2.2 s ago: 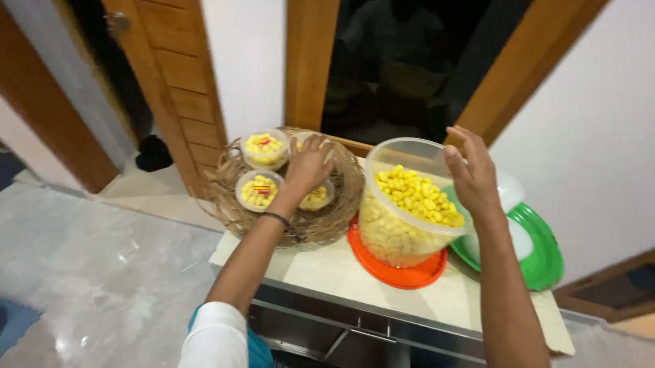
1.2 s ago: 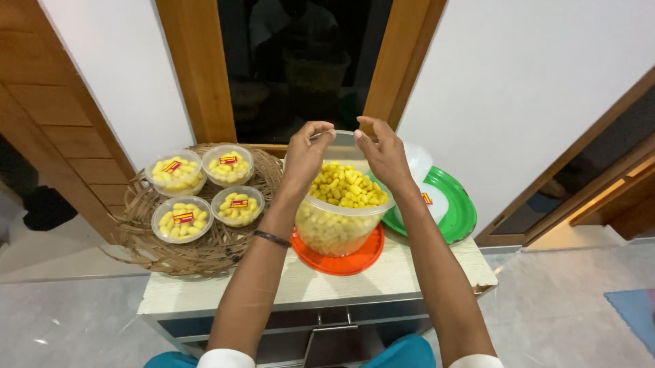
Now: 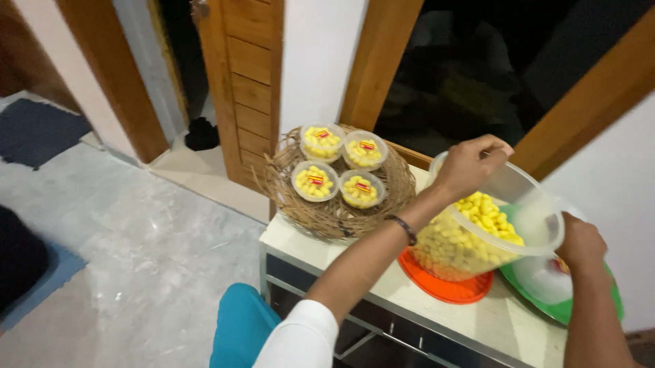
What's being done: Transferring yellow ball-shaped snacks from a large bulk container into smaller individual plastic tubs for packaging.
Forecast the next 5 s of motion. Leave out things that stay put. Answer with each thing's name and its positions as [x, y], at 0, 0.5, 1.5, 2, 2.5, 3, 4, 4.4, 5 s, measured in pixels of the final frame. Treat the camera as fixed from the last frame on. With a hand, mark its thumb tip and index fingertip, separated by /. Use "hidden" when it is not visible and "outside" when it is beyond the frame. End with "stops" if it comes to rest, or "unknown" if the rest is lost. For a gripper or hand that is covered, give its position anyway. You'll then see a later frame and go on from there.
left hand: [506, 152]/[510, 154] [503, 210]/[472, 217] [499, 235]/[463, 243] [497, 235]/[464, 244] [497, 233]/[465, 244] [496, 232]/[470, 239] [503, 231]/[468, 250] [505, 227]/[490, 242] [481, 221]/[469, 210]
right hand: [551, 235]/[556, 230] [546, 222]/[554, 221] [558, 214]/[560, 219] [568, 207]/[574, 210] [577, 213]/[579, 210] [563, 212]/[567, 213] unknown

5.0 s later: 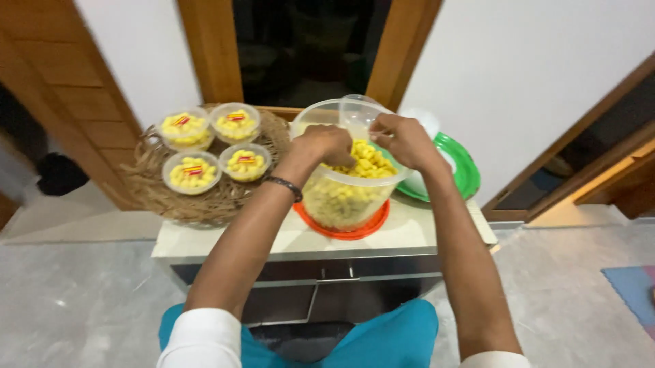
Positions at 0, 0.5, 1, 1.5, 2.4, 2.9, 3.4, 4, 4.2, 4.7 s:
small clear plastic tub: [360, 116] [361, 123] [364, 129] [365, 126] [355, 131] [352, 123] [354, 128] [355, 124] [356, 123] [348, 121]
left hand: [355, 164]/[344, 158] [348, 168]/[340, 163] [341, 180]/[332, 185] [343, 165]/[332, 167] [349, 133]/[341, 136] [331, 125]/[328, 109] [330, 122]/[328, 114] [330, 119]/[328, 109] [331, 120]/[330, 109] [322, 100]/[321, 96]
right hand: [373, 141]/[370, 130] [368, 147]/[369, 143] [367, 152]/[373, 149] [371, 147]/[386, 150] [364, 150]/[365, 146] [376, 146]/[367, 119] [375, 162]/[369, 155] [368, 171]/[361, 155] [369, 168]/[360, 157] [371, 166]/[360, 163]

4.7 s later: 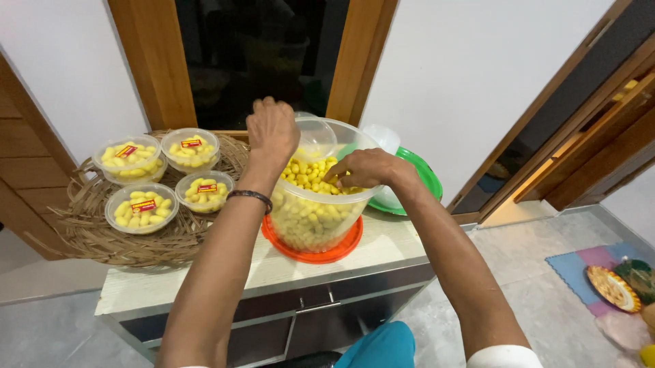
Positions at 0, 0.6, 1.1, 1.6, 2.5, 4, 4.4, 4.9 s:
small clear plastic tub: [311, 140] [312, 147] [311, 153] [313, 154] [314, 142] [311, 150] [314, 149] [313, 144]
left hand: [283, 121]/[281, 117] [283, 133]/[277, 126] [291, 140]/[284, 137] [289, 137]/[285, 137] [285, 134]/[279, 134] stops
right hand: [341, 183]/[328, 181] [349, 149]/[343, 142] [323, 162]/[315, 156] [319, 161]/[311, 157] [339, 180]/[330, 180] [350, 163]/[323, 155] [353, 153]/[328, 135] [347, 169]/[338, 169]

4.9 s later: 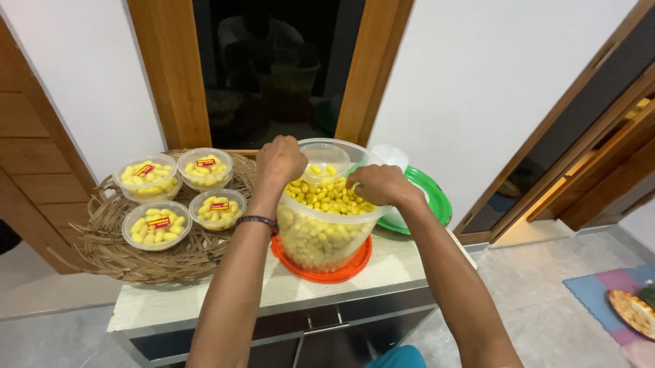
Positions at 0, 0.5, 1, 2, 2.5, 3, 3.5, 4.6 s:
right hand: [357, 188]/[348, 188] [358, 199]/[355, 194] [359, 202]/[355, 195] [345, 188]/[329, 185] [360, 170]/[352, 166] [365, 197]/[364, 195] [365, 181]/[357, 179] [362, 175]/[351, 171]

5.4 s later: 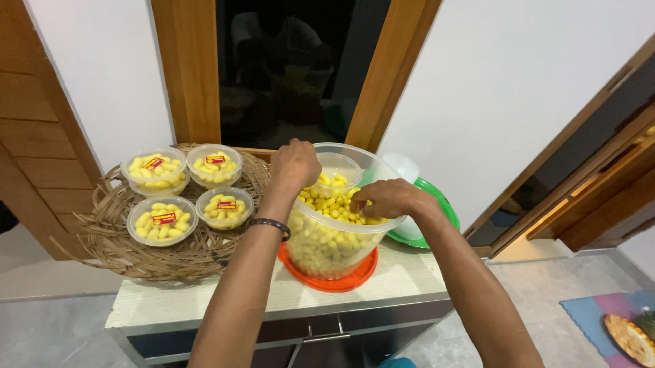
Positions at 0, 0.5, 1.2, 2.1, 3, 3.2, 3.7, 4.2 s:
right hand: [362, 213]/[355, 210] [363, 210]/[356, 206] [364, 193]/[359, 193] [351, 185]/[336, 178] [367, 206]/[354, 196] [368, 211]/[357, 198] [365, 196]/[358, 195] [377, 172]/[366, 170]

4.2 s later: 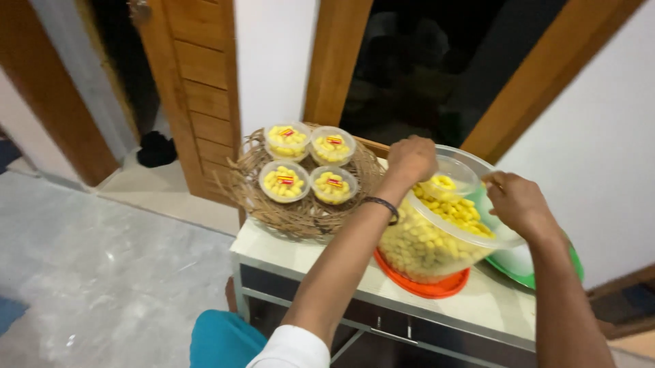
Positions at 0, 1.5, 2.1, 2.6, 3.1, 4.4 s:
small clear plastic tub: [448, 181] [459, 173] stops
left hand: [424, 158]/[425, 156] [432, 139]/[430, 147] [431, 206]/[423, 186] [423, 186]/[419, 181] [431, 156]/[435, 154] [431, 162]/[428, 158]
right hand: [494, 188]/[481, 183] [457, 192]/[475, 195] [463, 188]/[478, 191] [461, 193]/[476, 196] [465, 196]/[472, 195] [465, 194]/[473, 191]

